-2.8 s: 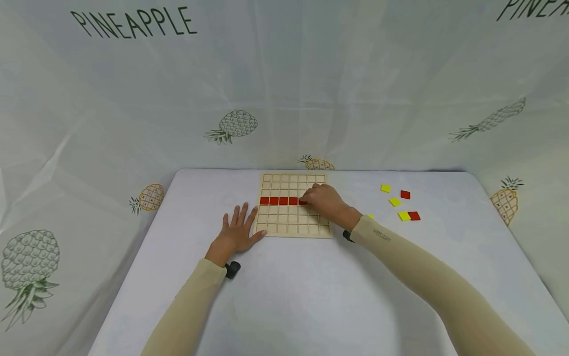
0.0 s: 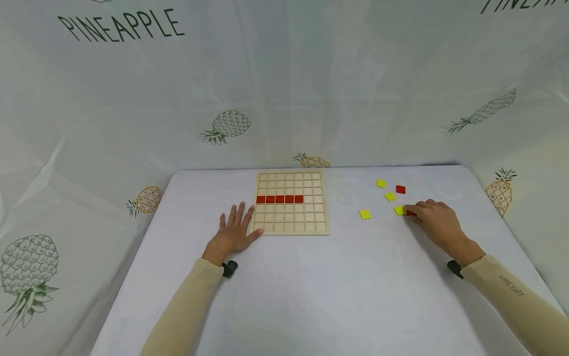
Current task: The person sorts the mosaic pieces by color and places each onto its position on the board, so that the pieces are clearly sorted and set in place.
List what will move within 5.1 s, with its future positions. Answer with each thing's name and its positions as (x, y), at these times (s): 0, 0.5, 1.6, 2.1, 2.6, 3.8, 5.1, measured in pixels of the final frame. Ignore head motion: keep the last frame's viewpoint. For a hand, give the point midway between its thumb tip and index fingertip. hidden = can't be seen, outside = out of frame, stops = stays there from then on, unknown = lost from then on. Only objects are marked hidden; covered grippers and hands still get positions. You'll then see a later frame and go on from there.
red square tile: (409, 213) (407, 209) (363, 202) (336, 201) (313, 201) (307, 199) (309, 199)
right hand: (416, 217) (414, 212) (367, 204) (339, 202) (315, 202) (307, 203) (384, 196)

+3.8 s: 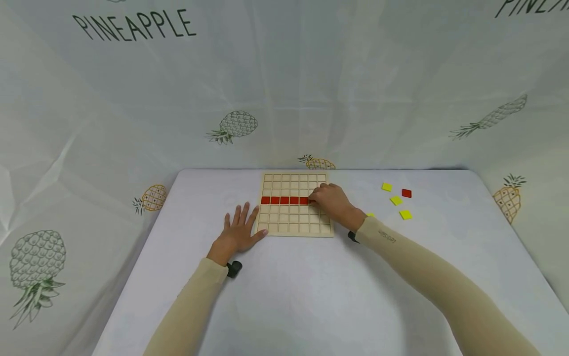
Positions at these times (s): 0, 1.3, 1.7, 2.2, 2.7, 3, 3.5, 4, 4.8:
red square tile: (406, 193) (406, 193) (406, 193) (406, 193) (406, 193) (404, 194) (397, 191) (362, 195) (328, 200)
right hand: (313, 205) (390, 200) (413, 198) (420, 197) (410, 196) (408, 198) (401, 194) (366, 198) (329, 202)

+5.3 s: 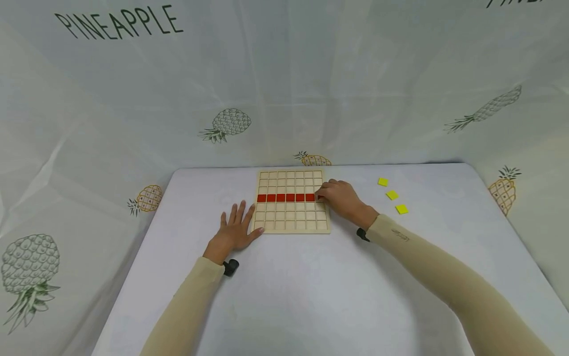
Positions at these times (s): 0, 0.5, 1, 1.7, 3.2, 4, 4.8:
yellow square tile: hidden hidden hidden (367, 212) (346, 212) (307, 211) (274, 209)
right hand: (320, 199) (318, 200) (332, 202) (369, 214) (352, 215) (310, 212) (275, 210)

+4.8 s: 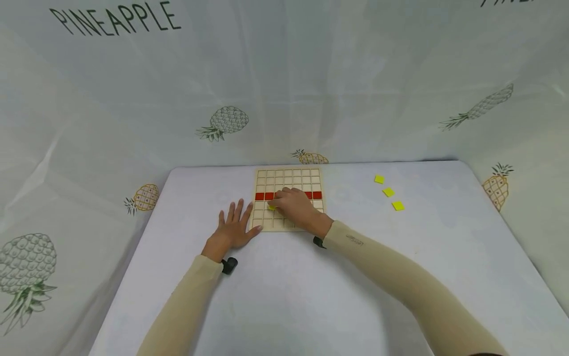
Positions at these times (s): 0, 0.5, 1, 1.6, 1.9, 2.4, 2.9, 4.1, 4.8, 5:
yellow square tile: (272, 207) (262, 204) stops
yellow square tile: (398, 206) (398, 206) (398, 206) (398, 206) (398, 206) (398, 206) (398, 206) (398, 209) (388, 208) (375, 207)
right hand: (273, 208) (262, 205) (258, 206) (262, 210) (272, 213) (302, 218) (338, 217) (402, 212) (392, 211) (380, 209)

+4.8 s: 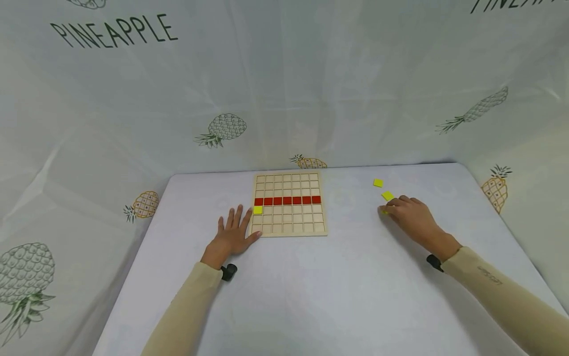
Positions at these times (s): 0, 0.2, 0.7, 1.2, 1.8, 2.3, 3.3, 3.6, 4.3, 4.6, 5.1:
yellow square tile: (386, 212) (373, 210) (336, 208) (305, 211) (286, 211) (275, 210) (266, 211) stops
right hand: (390, 214) (378, 213) (340, 210) (308, 213) (286, 212) (274, 212) (268, 213) (275, 215) (323, 209) (349, 209) (382, 204)

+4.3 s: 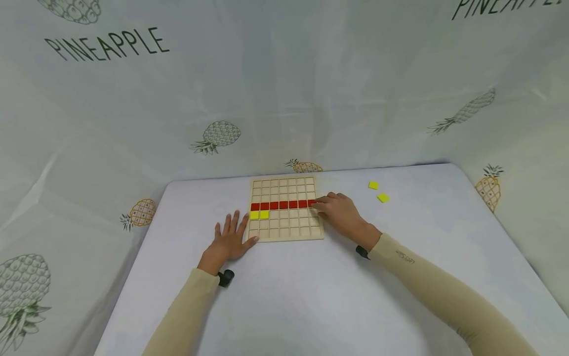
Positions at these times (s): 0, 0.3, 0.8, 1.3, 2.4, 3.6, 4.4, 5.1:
yellow square tile: (383, 197) (383, 197) (382, 199) (382, 200) (371, 203) (306, 214) (278, 213) (273, 213)
right hand: (318, 212) (344, 211) (377, 206) (387, 203) (377, 206) (311, 216) (278, 216) (274, 215)

